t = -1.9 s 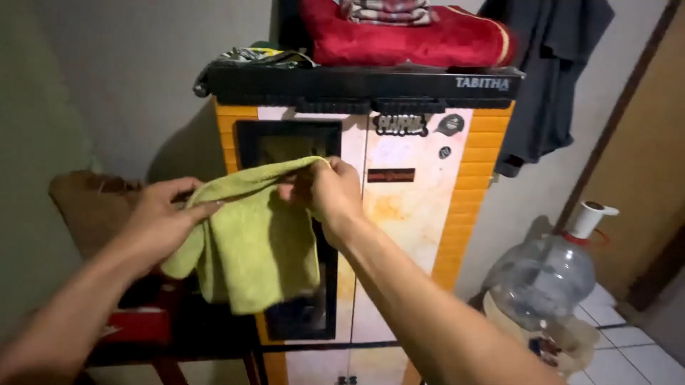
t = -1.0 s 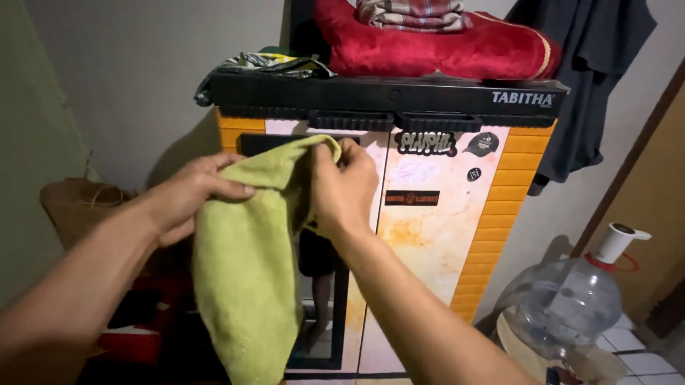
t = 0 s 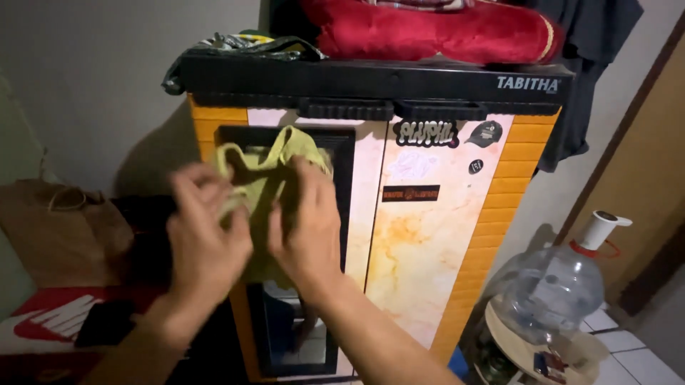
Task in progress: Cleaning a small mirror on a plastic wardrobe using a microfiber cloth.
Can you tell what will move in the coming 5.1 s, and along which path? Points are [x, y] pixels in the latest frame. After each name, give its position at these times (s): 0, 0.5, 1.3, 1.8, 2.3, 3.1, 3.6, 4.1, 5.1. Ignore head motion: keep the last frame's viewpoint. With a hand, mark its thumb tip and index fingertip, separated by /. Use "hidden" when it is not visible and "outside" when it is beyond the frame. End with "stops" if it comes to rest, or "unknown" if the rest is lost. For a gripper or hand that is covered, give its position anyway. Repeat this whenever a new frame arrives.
green microfiber cloth: [262, 203] [258, 209] [254, 199] [260, 205] [258, 207] [265, 213] [269, 221] [271, 216] [280, 210]
left hand: [238, 202]/[215, 170] [247, 218]/[253, 164] [217, 179]/[217, 141] [266, 221]/[259, 176] [256, 212]/[250, 160] [256, 215]/[262, 169] [250, 214]/[251, 166] [253, 208]/[266, 160] [258, 200]/[273, 163]
right hand: [279, 200]/[299, 155] [281, 221]/[285, 168] [257, 224]/[282, 165] [276, 211]/[276, 166] [271, 219]/[273, 174] [289, 213]/[275, 175] [293, 203]/[294, 168] [298, 200]/[284, 154] [302, 186]/[297, 165]

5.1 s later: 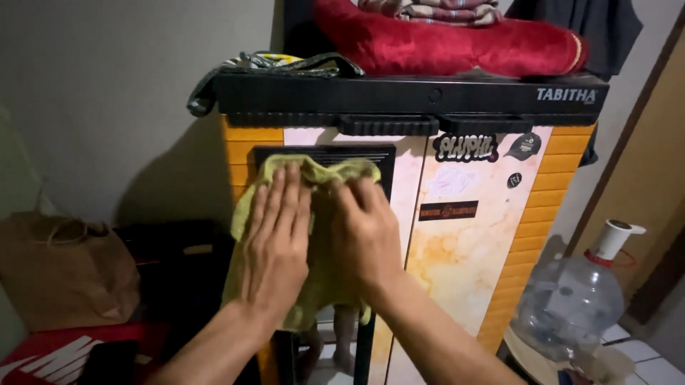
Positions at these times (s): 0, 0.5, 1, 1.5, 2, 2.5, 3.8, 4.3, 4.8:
green microfiber cloth: [312, 237] [313, 237] [315, 245] [318, 242] [320, 242] [312, 236] [304, 264] [310, 243] [310, 259]
left hand: [285, 227]/[301, 186] [286, 226]/[301, 183] [292, 232]/[308, 193] [289, 237]/[304, 192] [292, 239]/[306, 189] [291, 230]/[300, 192] [279, 238]/[297, 194] [295, 221]/[305, 182] [291, 230]/[306, 191]
right hand: [337, 210]/[332, 188] [344, 203]/[335, 179] [348, 217]/[339, 198] [343, 216]/[339, 191] [347, 207]/[341, 181] [341, 211]/[337, 190] [319, 231]/[319, 202] [330, 207]/[326, 187] [329, 216]/[325, 194]

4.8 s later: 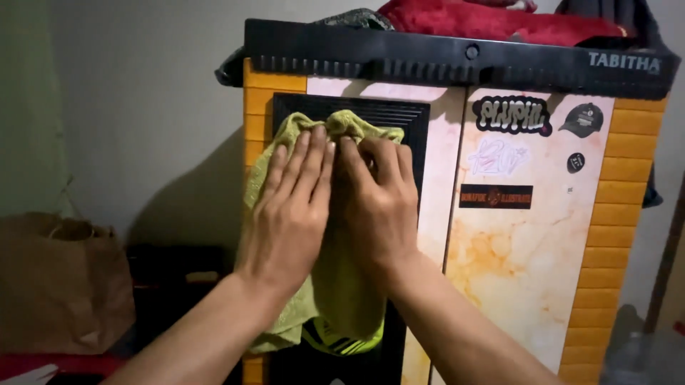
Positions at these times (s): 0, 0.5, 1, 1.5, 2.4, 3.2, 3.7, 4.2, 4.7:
green microfiber cloth: [323, 227] [322, 218] [311, 230] [303, 229] [322, 235] [334, 199] [325, 203] [335, 201] [333, 203]
left hand: [306, 199]/[324, 149] [308, 207]/[314, 141] [293, 195]/[303, 134] [290, 194]/[298, 153] [314, 183]/[318, 151] [320, 149]/[323, 114] [300, 158]/[320, 129] [309, 154]/[328, 127] [307, 158]/[328, 138]
right hand: [347, 176]/[343, 141] [341, 175]/[341, 135] [340, 172]/[330, 134] [336, 179]/[327, 153] [351, 181]/[345, 165] [355, 147]/[343, 137] [356, 156]/[347, 136] [372, 143]/[363, 126] [376, 159]/[368, 147]

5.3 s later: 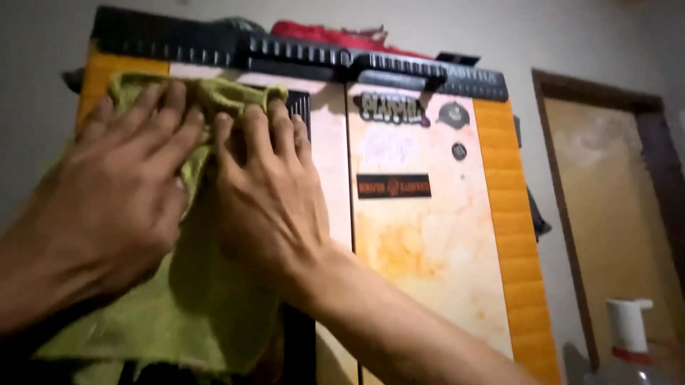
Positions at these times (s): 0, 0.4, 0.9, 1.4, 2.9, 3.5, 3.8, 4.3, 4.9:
green microfiber cloth: [187, 230] [171, 236] [182, 247] [179, 235] [180, 306] [180, 364] [173, 338] [191, 343] [197, 335]
left hand: [183, 182]/[195, 120] [165, 172]/[189, 146] [163, 160]/[187, 140] [170, 151]/[197, 142] [160, 213]/[184, 192] [138, 290]/[177, 243] [121, 257]/[192, 218] [163, 198]/[163, 176] [120, 175]/[133, 157]
right hand: [230, 188]/[235, 119] [233, 183]/[223, 150] [240, 165]/[226, 143] [249, 166]/[234, 143] [246, 205]/[228, 189] [248, 270]/[228, 246] [264, 247]/[227, 213] [253, 188]/[243, 136] [279, 164]/[281, 160]

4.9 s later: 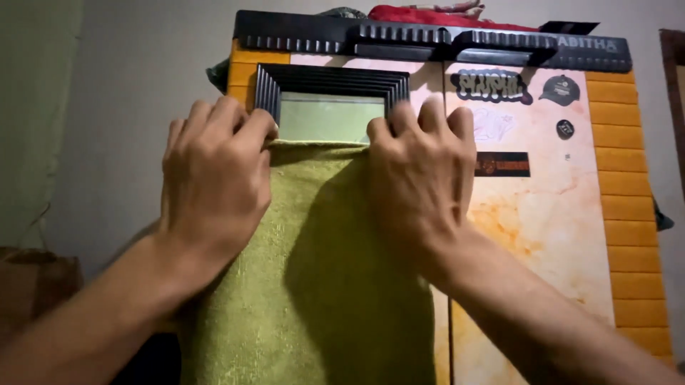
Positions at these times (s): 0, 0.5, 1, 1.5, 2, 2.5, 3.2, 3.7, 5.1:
green microfiber cloth: [312, 273] [296, 267] [284, 263] [309, 243] [310, 226] [318, 183] [312, 202] [308, 208] [297, 325]
left hand: [257, 145]/[266, 130] [261, 146]/[274, 144] [283, 216]/[282, 169] [285, 201]/[255, 130] [297, 199]/[302, 142] [279, 148]/[306, 86] [290, 128]/[293, 126] [280, 145]/[285, 129] [279, 298]/[275, 268]
right hand: [381, 135]/[384, 132] [350, 176]/[356, 159] [327, 200]/[356, 162] [347, 159]/[355, 113] [354, 146]/[359, 93] [349, 83]/[351, 84] [349, 119]/[343, 111] [347, 117]/[339, 119] [357, 281]/[341, 256]

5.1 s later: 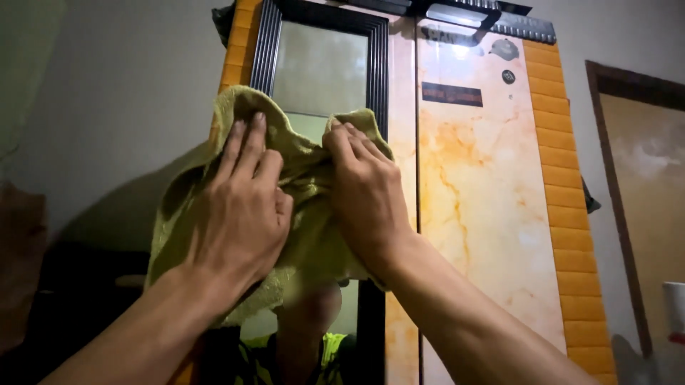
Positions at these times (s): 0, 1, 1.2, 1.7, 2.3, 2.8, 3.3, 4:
green microfiber cloth: [289, 205] [270, 327] [272, 349] outside outside outside outside outside
left hand: [273, 186]/[271, 161] [254, 309]/[256, 273] [252, 339]/[254, 303] outside outside [253, 384]/[253, 362] [256, 359]/[254, 340] [234, 319]/[234, 307]
right hand: [343, 162]/[332, 133] [333, 277]/[325, 242] [331, 303]/[325, 273] outside/[322, 369] outside outside/[327, 371] [339, 366]/[324, 339] [332, 310]/[332, 280]

